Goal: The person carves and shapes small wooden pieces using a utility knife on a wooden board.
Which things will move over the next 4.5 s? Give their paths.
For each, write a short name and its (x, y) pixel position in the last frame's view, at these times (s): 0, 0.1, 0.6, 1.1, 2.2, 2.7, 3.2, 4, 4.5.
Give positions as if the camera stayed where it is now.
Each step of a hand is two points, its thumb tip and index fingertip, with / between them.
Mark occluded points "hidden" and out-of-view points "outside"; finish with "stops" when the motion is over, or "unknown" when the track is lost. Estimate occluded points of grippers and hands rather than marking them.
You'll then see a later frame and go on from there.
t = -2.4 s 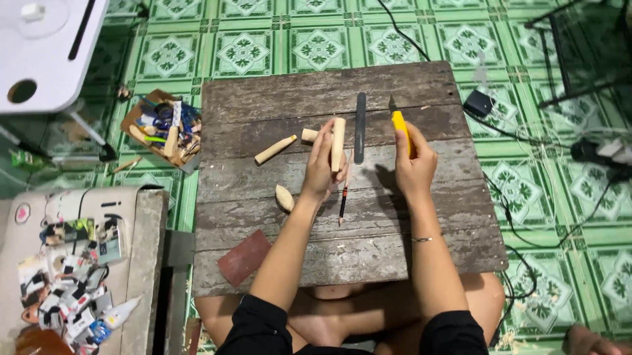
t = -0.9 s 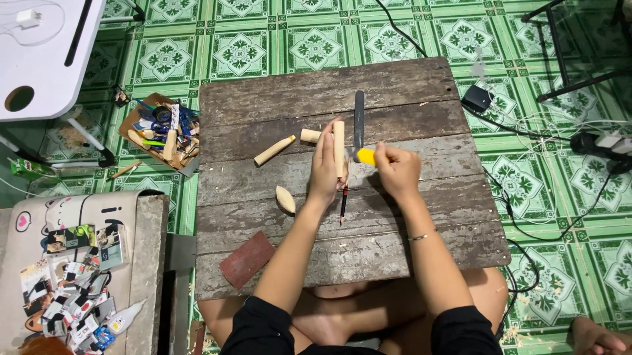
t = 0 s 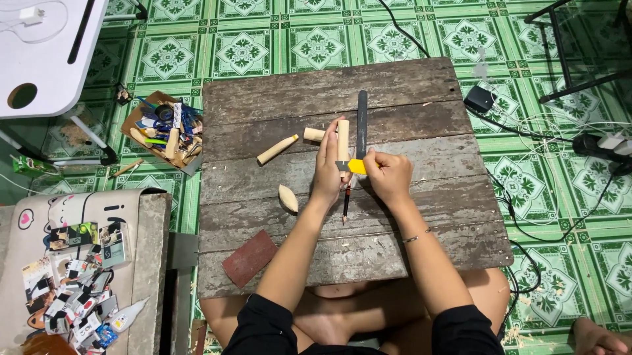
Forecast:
yellow utility knife: (362, 167) (362, 166) (365, 169) (360, 170) (410, 143) (392, 155) (390, 148) (373, 158) (375, 156)
tapered wooden dowel: (343, 147) (343, 146) (342, 146) (342, 146) (351, 156) (363, 143) (349, 142) (357, 146) (359, 146)
left hand: (329, 133)/(341, 116) (329, 132)/(341, 116) (329, 135)/(338, 118) (329, 135)/(338, 118) (339, 140)/(353, 125) (354, 161)/(361, 126) (350, 147)/(360, 137) (373, 160)/(372, 135) (375, 161)/(373, 140)
right hand: (371, 150)/(371, 174) (371, 149)/(370, 173) (372, 153)/(375, 177) (370, 152)/(375, 179) (422, 131)/(406, 153) (381, 141)/(379, 141) (403, 131)/(378, 154) (388, 145)/(391, 165) (392, 145)/(392, 165)

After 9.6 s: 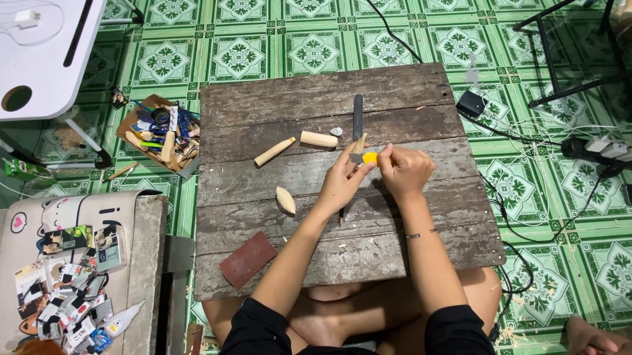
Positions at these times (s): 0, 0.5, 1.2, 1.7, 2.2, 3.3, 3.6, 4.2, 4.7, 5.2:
left hand: (376, 163)/(369, 147) (377, 160)/(371, 148) (377, 163)/(372, 142) (377, 162)/(369, 143) (373, 164)/(363, 145) (373, 164)/(363, 132) stops

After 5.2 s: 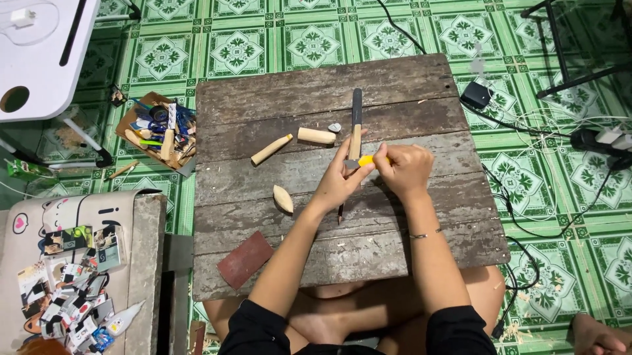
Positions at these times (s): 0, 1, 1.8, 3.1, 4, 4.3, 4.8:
yellow utility knife: (369, 160) (370, 159) (369, 158) (369, 158) (365, 154) (368, 149) (379, 146)
left hand: (370, 168)/(363, 133) (378, 164)/(358, 129) (371, 162)/(352, 128) (375, 161)/(355, 129) (366, 157)/(348, 131) (370, 154)/(353, 136) (349, 148)/(349, 133)
right hand: (383, 144)/(391, 171) (388, 144)/(391, 169) (384, 146)/(391, 170) (387, 145)/(389, 169) (382, 141)/(382, 164) (385, 139)/(384, 162) (388, 131)/(390, 155)

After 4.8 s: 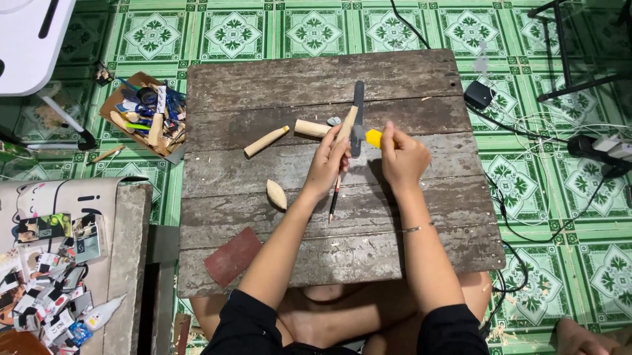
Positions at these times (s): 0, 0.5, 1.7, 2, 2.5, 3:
yellow utility knife: (376, 139) (374, 139) (436, 127) (437, 129) (453, 128) (455, 127)
tapered wooden dowel: (345, 131) (351, 138) (391, 136) (393, 138) stops
left hand: (345, 139)/(345, 124) (354, 144)/(350, 127) (358, 145)/(353, 120) (359, 145)/(354, 121) (356, 144)/(352, 123) (349, 145)/(345, 127)
right hand: (386, 123)/(386, 148) (386, 125)/(385, 144) (417, 132)/(418, 140) (419, 137)/(425, 142) (438, 129)/(440, 133) (441, 138)/(458, 123)

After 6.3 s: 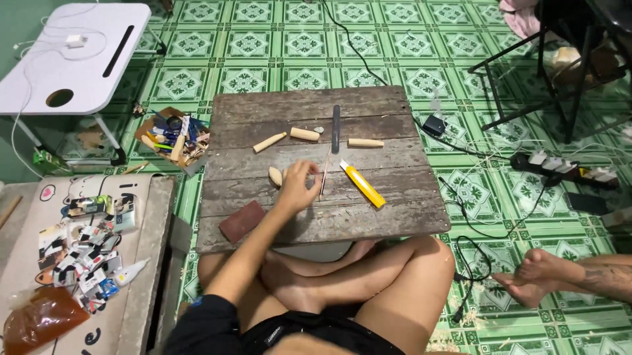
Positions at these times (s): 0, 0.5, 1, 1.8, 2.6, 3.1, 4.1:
thin stick with red and black end: (324, 179) (327, 166) (335, 166) stops
left hand: (321, 182)/(318, 176) (320, 180)/(319, 178) (323, 179)/(324, 170) (327, 180)/(332, 173) stops

